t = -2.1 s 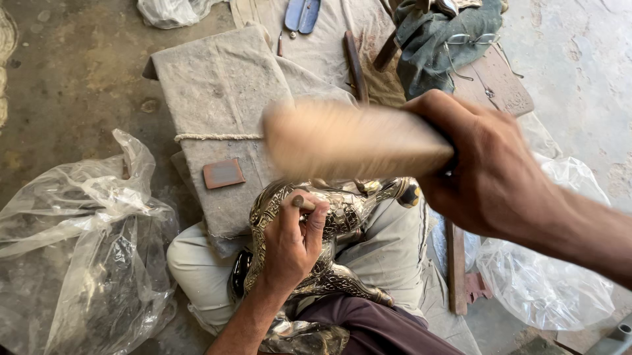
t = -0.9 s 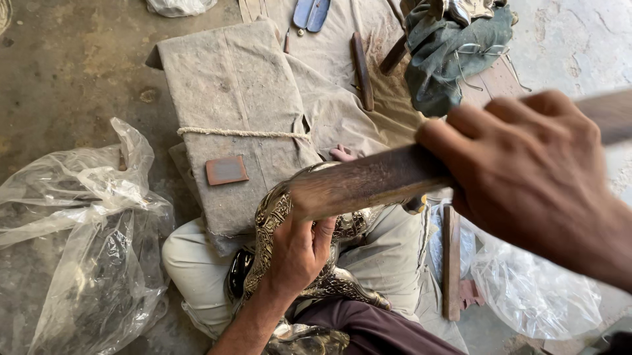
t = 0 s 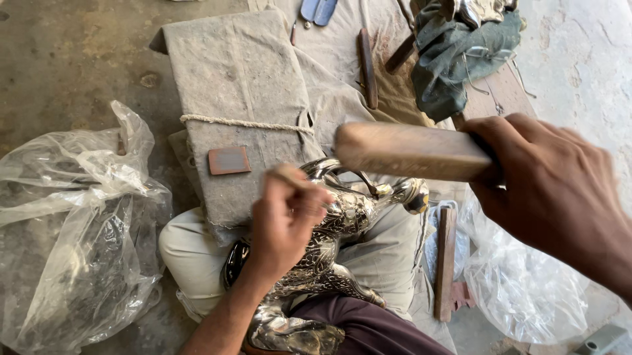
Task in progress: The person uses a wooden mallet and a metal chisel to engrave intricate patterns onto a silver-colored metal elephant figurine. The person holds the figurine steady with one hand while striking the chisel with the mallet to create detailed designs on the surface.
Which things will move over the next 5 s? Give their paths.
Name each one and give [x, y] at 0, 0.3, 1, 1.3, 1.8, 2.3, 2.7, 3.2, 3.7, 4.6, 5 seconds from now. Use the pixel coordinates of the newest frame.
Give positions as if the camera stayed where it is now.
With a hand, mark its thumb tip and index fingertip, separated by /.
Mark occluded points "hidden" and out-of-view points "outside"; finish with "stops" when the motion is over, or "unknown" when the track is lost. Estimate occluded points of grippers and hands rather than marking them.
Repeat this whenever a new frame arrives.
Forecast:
long wooden mallet stick: [459, 158] [465, 167] [471, 129] [494, 163] [465, 176] [520, 153] [537, 114] [427, 129] [400, 119] [386, 106] [361, 82]
small metal chisel: [299, 185] [333, 192] [329, 191] [331, 196] [312, 182] [276, 225] [264, 196] [301, 202] [291, 200] [288, 196] [286, 196]
left hand: [313, 189]/[307, 184] [348, 206]/[337, 192] [344, 201]/[333, 192] [348, 204]/[338, 194] [326, 190]/[315, 183] [294, 227]/[285, 224] [278, 199]/[272, 196] [313, 214]/[303, 194] [305, 208]/[296, 203] [300, 206]/[291, 199] [299, 204]/[293, 206]
right hand: [479, 170]/[477, 132] [475, 183]/[460, 136] [470, 163]/[460, 121] [480, 163]/[461, 127] [480, 178]/[461, 143] [553, 185]/[528, 132] [541, 171]/[526, 121] [463, 138]/[425, 93] [418, 131]/[380, 84] [407, 119]/[377, 66] [368, 124]/[350, 111]

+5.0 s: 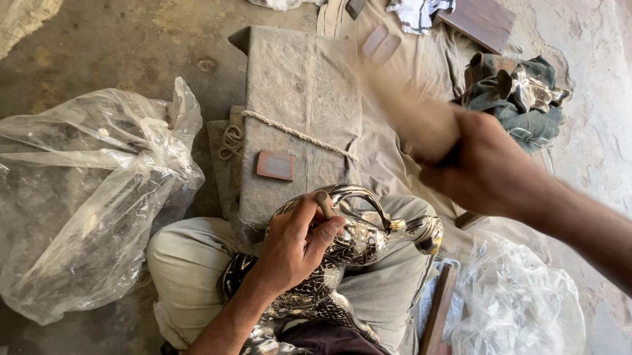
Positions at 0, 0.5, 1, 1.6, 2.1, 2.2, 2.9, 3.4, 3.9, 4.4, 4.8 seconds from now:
long wooden mallet stick: [430, 128] [449, 97] [447, 107] [422, 126] [430, 161] [438, 156] [396, 123] [418, 151] [422, 159] [405, 146] [434, 158]
small metal chisel: [328, 209] [329, 210] [327, 209] [322, 205] [302, 188] [309, 190] [322, 195] [325, 196] stops
left hand: [341, 221]/[330, 220] [339, 222]/[326, 217] [338, 222]/[328, 218] [336, 217]/[329, 206] [315, 191]/[307, 187] [325, 192]/[313, 190] [338, 200]/[328, 197] [339, 200]/[329, 198] [339, 201]/[332, 189] [340, 202]/[333, 188] [341, 202]/[334, 193]
right hand: [423, 167]/[410, 149] [432, 156]/[419, 114] [432, 158]/[426, 116] [436, 157]/[422, 134] [451, 173]/[454, 152] [461, 178]/[459, 149] [427, 142]/[414, 108] [415, 146]/[407, 123] [415, 146]/[399, 122] [429, 153]/[415, 132] [440, 154]/[426, 131]

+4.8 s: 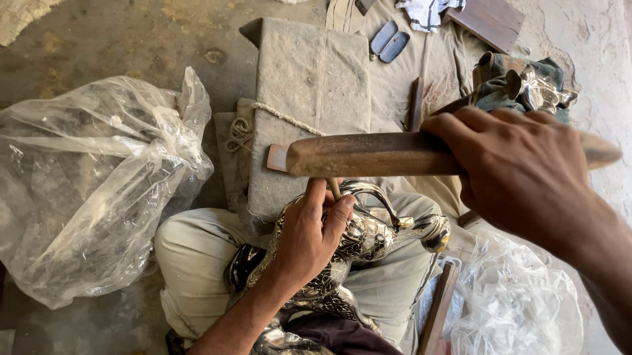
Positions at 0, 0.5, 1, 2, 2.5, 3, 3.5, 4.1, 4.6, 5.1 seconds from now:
long wooden mallet stick: [444, 154] [417, 134] [412, 132] [428, 143] [444, 116] [436, 115] [427, 155] [417, 176] [452, 176] [468, 189]
small metal chisel: [336, 193] [335, 192] [336, 192] [347, 191] [345, 188] [344, 187] [341, 185] [349, 207] [341, 207] [352, 217]
left hand: [350, 196]/[342, 187] [350, 197]/[342, 185] [350, 200]/[343, 187] [360, 200]/[348, 194] [358, 199]/[348, 189] [357, 198]/[350, 184] [353, 196]/[348, 188] [359, 215]/[349, 212] [354, 214]/[347, 216] [363, 230]/[356, 214]
right hand: [451, 150]/[437, 127] [439, 146]/[433, 123] [440, 150]/[428, 128] [449, 162]/[443, 141] [427, 154]/[425, 121] [432, 152]/[424, 126] [443, 159]/[435, 147] [431, 180]/[429, 163] [467, 178]/[460, 165] [478, 205]/[469, 177]

